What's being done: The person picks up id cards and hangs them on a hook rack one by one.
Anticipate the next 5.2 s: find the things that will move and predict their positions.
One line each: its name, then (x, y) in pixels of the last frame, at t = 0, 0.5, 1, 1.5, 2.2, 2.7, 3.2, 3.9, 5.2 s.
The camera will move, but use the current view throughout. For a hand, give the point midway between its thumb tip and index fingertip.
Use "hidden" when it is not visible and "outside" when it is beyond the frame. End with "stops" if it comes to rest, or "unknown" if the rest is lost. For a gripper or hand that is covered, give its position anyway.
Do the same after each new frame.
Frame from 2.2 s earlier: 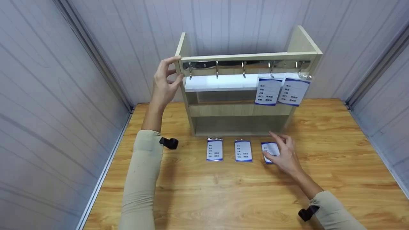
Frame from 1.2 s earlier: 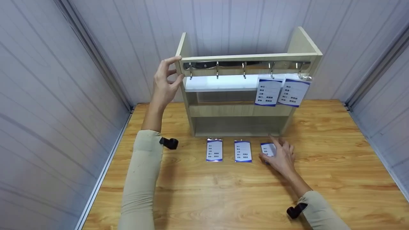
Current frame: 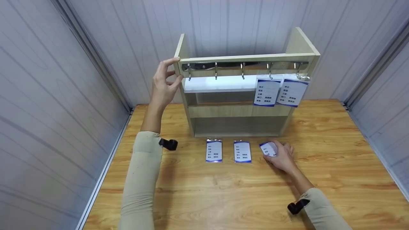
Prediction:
white and blue ID card: (270, 151) (269, 151) (268, 149) (267, 148) (266, 147) (264, 146) (264, 147) (260, 144) (252, 132)
right hand: (265, 148) (263, 147) (263, 147) (264, 146) (263, 144) (262, 143) (260, 141) (256, 138) (248, 124)

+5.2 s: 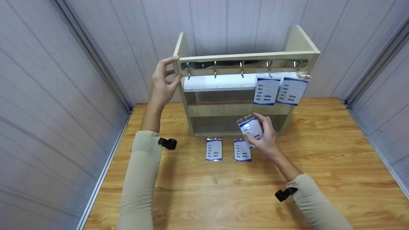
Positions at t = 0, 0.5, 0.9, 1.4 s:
white and blue ID card: (252, 131) (247, 122) (244, 116) (243, 108)
right hand: (248, 123) (244, 115) (241, 109) (241, 101)

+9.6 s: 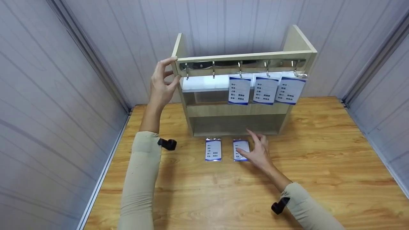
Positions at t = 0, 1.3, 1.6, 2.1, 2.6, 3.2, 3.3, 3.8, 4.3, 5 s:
white and blue ID card: (241, 150) (241, 150) (240, 150) (239, 149) (236, 149) (236, 149) (236, 149) (236, 146) (238, 142) (236, 136)
right hand: (240, 138) (235, 143) (235, 144) (236, 147) (234, 149) (233, 148) (233, 148) (233, 145) (234, 141) (233, 134)

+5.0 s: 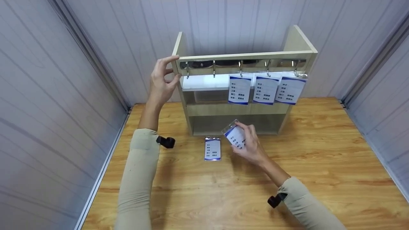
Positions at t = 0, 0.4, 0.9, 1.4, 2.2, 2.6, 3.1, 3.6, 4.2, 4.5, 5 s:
white and blue ID card: (235, 135) (233, 130) (231, 127) (230, 123) (227, 111) (225, 106) (223, 101) (219, 93) (217, 90) stops
right hand: (232, 134) (230, 128) (228, 124) (226, 119) (224, 108) (222, 103) (219, 97) (216, 91) (212, 87) stops

